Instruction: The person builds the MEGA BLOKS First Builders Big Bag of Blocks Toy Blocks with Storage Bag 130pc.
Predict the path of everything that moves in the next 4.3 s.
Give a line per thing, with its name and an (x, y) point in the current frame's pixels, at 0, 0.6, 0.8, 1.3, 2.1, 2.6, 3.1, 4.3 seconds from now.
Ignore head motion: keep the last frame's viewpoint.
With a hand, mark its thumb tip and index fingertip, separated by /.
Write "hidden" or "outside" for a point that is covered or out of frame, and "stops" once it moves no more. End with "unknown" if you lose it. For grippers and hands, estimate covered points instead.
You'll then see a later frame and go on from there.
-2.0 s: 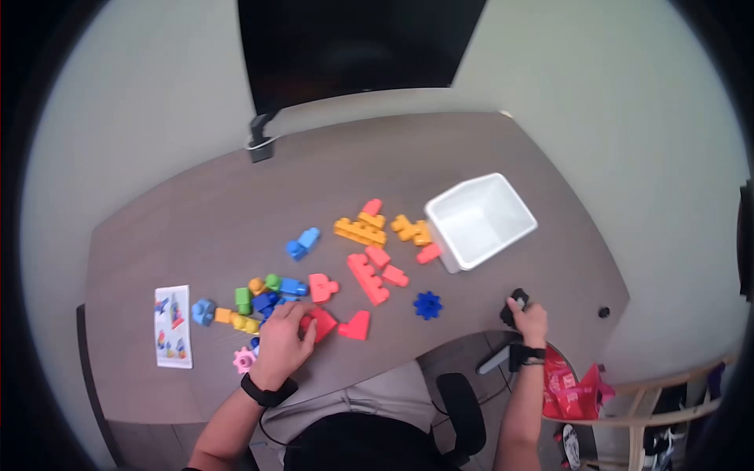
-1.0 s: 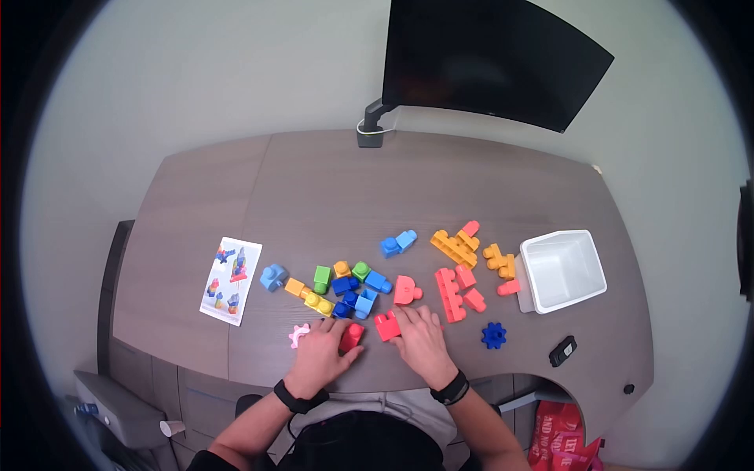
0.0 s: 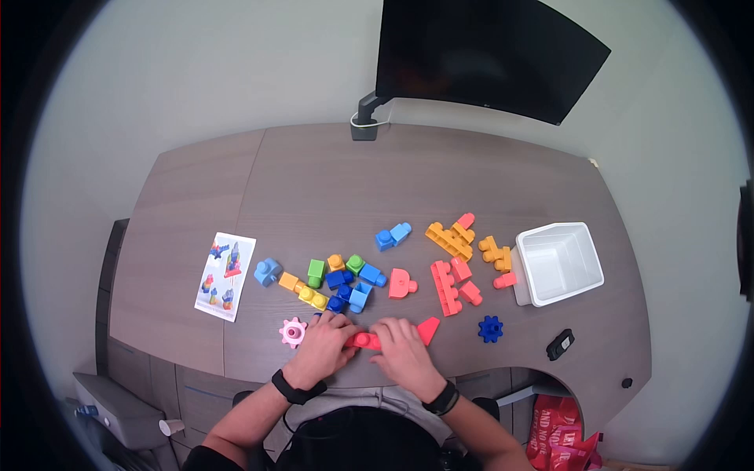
red sloped block: (352, 340) (345, 339) (343, 339) (346, 339) (335, 338) stops
red sloped block: (428, 330) (418, 343) (416, 349) (398, 342) stops
long coral four-stud block: (445, 287) (445, 287) (445, 287) (445, 287) (436, 292) (380, 341) (372, 342) (373, 340)
left hand: (354, 352)/(359, 332) (349, 353)/(353, 325) (346, 350)/(349, 324) (347, 352)/(349, 331) (351, 341)/(339, 318) (349, 356)/(346, 318) (345, 353)/(343, 332) (336, 347)/(340, 329)
right hand: (375, 357)/(374, 329) (417, 351)/(420, 330) (414, 354)/(419, 333) (393, 351)/(395, 332) (440, 313)/(455, 304) (400, 352)/(405, 335) (391, 352)/(393, 334) (393, 352)/(394, 334)

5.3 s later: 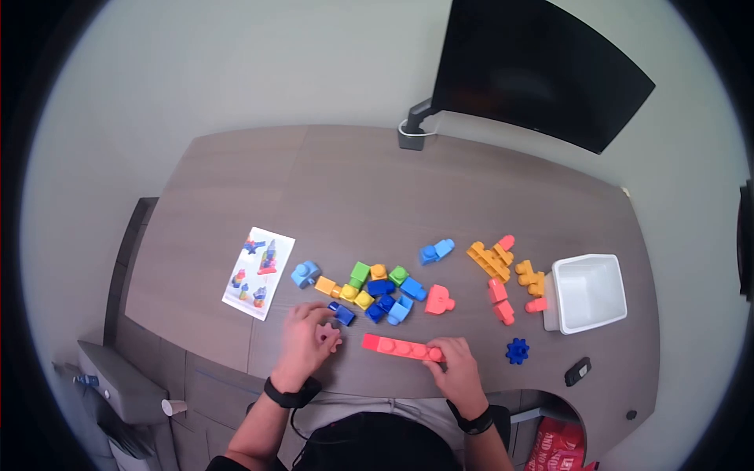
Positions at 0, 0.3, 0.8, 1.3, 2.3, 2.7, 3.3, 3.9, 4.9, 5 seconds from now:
red sloped block: (370, 341) (370, 341) (370, 341) (370, 341) (368, 343) (311, 329) (286, 313) (282, 303) stops
red sloped block: (437, 357) (437, 357) (437, 357) (437, 357) (429, 356) (371, 361) (338, 353) stops
long coral four-stud block: (409, 350) (405, 348) (400, 350) (400, 350) (399, 350) (340, 345) (311, 334) (305, 328) stops
pink gear block: (329, 336) (325, 331) (320, 311) (320, 311) (314, 299) stops
long orange four-stud block: (488, 261) (488, 261) (488, 261) (483, 259) (469, 341) (484, 368) (550, 413) (423, 366) (429, 351) (430, 352)
coral single-stud block: (504, 312) (504, 312) (504, 312) (504, 312) (504, 312) (504, 312) (504, 312) (504, 312) (453, 356) (455, 355)
left hand: (335, 338)/(331, 312) (328, 347)/(319, 320) (317, 316)/(310, 303) (313, 325)/(308, 315) (371, 352)/(380, 335) (314, 340)/(325, 327) (296, 324)/(308, 304) (402, 375)/(412, 358) (406, 358)/(415, 345) (406, 356)/(416, 344)
right hand: (426, 362)/(430, 346) (422, 362)/(426, 345) (441, 347)/(452, 324) (489, 279)/(500, 265) (479, 354)/(488, 343) (495, 387)/(507, 369) (552, 434)/(575, 396) (437, 375)/(439, 355) (450, 368)/(457, 351) (460, 363)/(466, 339)

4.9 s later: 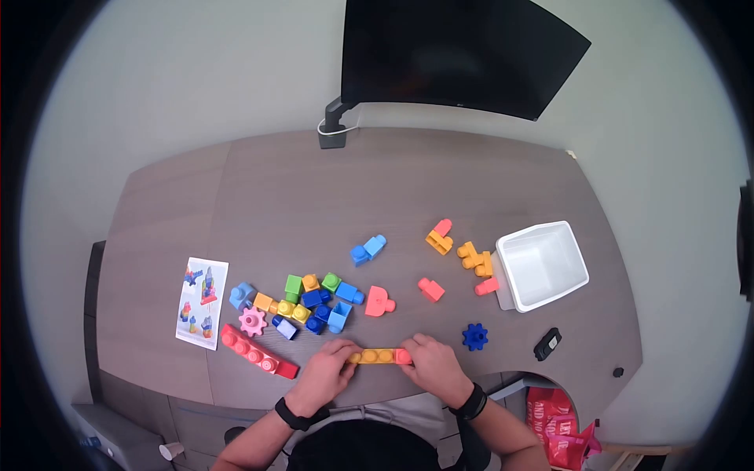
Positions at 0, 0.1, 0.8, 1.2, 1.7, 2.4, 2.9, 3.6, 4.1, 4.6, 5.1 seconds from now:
coral single-stud block: (431, 288) (431, 288) (431, 288) (431, 288) (431, 288) (429, 287) (397, 328) (368, 358) stops
coral single-stud block: (487, 286) (487, 286) (435, 327) (386, 360) (342, 366) (352, 361) (353, 358) (353, 359) (354, 362) stops
coral single-stud block: (443, 227) (443, 227) (443, 227) (443, 227) (443, 227) (443, 227) (443, 227) (443, 227) (443, 227) (442, 227) (429, 240)
orange two-stud block: (438, 241) (438, 241) (438, 241) (438, 241) (438, 241) (438, 241) (438, 241) (438, 241) (438, 241) (436, 241) (428, 253)
left hand: (354, 366)/(361, 352) (353, 364)/(360, 350) (352, 365)/(359, 346) (367, 386)/(362, 344) (348, 377)/(346, 355) (355, 370)/(352, 350) (356, 368)/(351, 351) (359, 369)/(351, 351) (359, 371)/(357, 351) (357, 372)/(360, 353) (360, 375)/(354, 346)
right hand: (402, 368)/(405, 350) (411, 362)/(412, 337) (481, 297)/(480, 293) (394, 372)/(394, 353) (373, 377)/(377, 356) (427, 295)/(436, 275) (396, 338)/(398, 320) (371, 366)/(365, 350) (369, 370)/(362, 353) (433, 251)/(444, 228) (436, 256)/(429, 230)

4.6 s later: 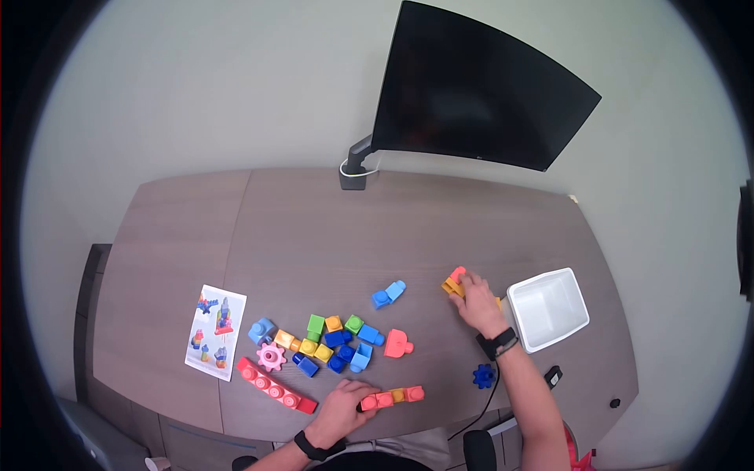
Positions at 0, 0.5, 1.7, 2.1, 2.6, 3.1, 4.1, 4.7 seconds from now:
coral single-stud block: (457, 274) (444, 287) (378, 398) (401, 401) (402, 401) (402, 401) (394, 400) (393, 399)
orange two-stud block: (451, 287) (445, 299) (449, 357) stops
left hand: (376, 409)/(380, 392) (379, 412)/(375, 385) (386, 406)/(385, 381) (404, 409)/(408, 394) (401, 408)/(402, 396) (400, 405)/(396, 391) (372, 412)/(371, 397) (372, 410)/(371, 398)
right hand: (449, 298)/(460, 276) (452, 302)/(447, 278) (449, 366)/(454, 346) (423, 405)/(419, 383) (411, 408)/(407, 391) (410, 406)/(403, 391) (403, 407)/(401, 392) (403, 408)/(399, 392)

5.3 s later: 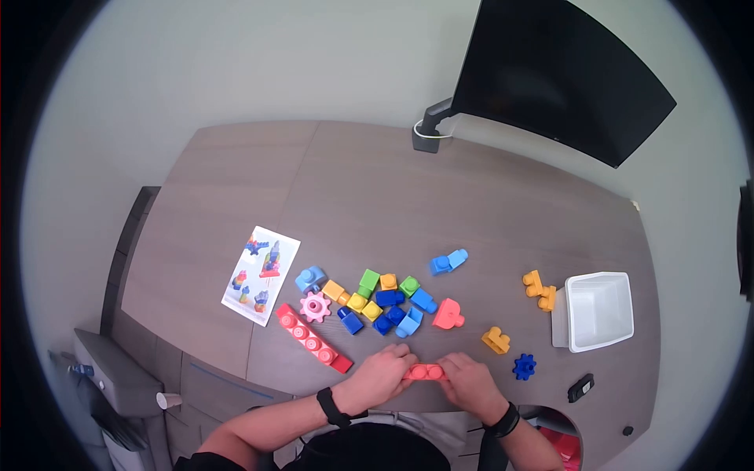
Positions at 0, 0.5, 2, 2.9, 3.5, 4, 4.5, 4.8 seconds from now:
orange two-stud block: (496, 340) (496, 340) (496, 340) (497, 347) (455, 378) (405, 363) (386, 366) (400, 378)
orange two-stud block: (533, 283) (533, 283) (533, 283) (533, 283) (533, 283) (533, 283) (524, 287) (462, 347)
left hand: (409, 380)/(413, 366) (405, 389)/(411, 373) (409, 384)/(412, 366) (410, 381)/(412, 363) (429, 397)/(431, 357) (404, 378)/(397, 359) (401, 379)/(390, 348) (416, 400)/(410, 358)
right hand: (439, 382)/(439, 366) (435, 393)/(436, 377) (432, 389)/(437, 369) (493, 356)/(504, 339) (447, 388)/(456, 363) (508, 315)/(521, 292) (525, 301)/(532, 271) (459, 366)/(470, 325)

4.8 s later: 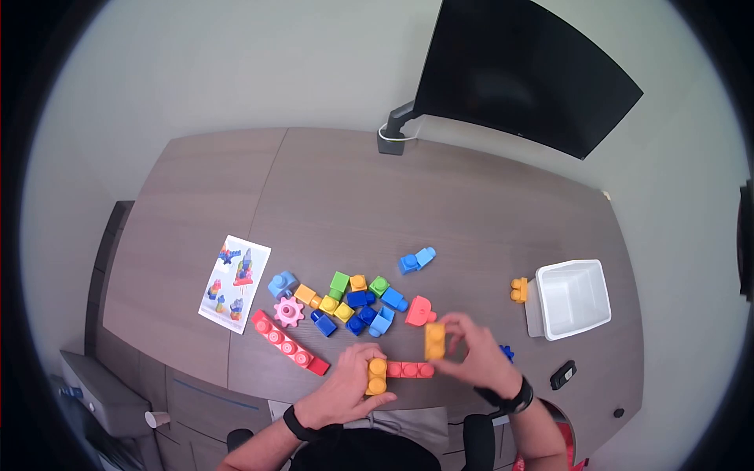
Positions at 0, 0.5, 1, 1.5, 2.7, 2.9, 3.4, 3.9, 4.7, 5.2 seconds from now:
red sloped block: (258, 318) (258, 318) (258, 318) (258, 318) (290, 350) (296, 355) (315, 364) (337, 374) (337, 377) hidden
red sloped block: (318, 366) (318, 366) (318, 366) (318, 366) (336, 372) (357, 377) (385, 384) (416, 387) hidden hidden
long coral four-stud block: (284, 344) (284, 344) (284, 344) (284, 344) (305, 358) (324, 366) (348, 378) (378, 383) (354, 383) hidden
coral single-stud block: (425, 370) (425, 370) (425, 370) (425, 370) (428, 365) (426, 365) (452, 358) (430, 361) (406, 374) (403, 379)
coral single-stud block: hidden hidden hidden hidden (379, 362) (379, 360) (402, 344) (374, 350) (355, 368) (355, 377)
orange two-stud block: (376, 376) (392, 376) (395, 380) (395, 380) (397, 370) (396, 369) (417, 357) (394, 362) (372, 377) (370, 378)
orange two-stud block: (435, 341) (411, 378) (412, 379) (412, 379) (414, 374) (413, 372) (435, 363) (413, 367) (390, 379) (388, 380)
left hand: (394, 397)/(384, 355) (405, 401)/(403, 359) (409, 404)/(404, 361) (411, 400)/(400, 361) (291, 364)/(294, 336) (304, 371)/(311, 346) (324, 383)/(333, 358) (361, 384)/(356, 343) (359, 393)/(358, 355) (375, 400)/(378, 355)
right hand: (433, 361)/(440, 320) (411, 396)/(417, 364) (411, 395)/(417, 362) (411, 396)/(417, 363) (414, 390)/(422, 348) (422, 383)/(422, 350) (446, 365)/(448, 349) (422, 369)/(423, 349) (402, 387)/(403, 362) (389, 396)/(394, 364)

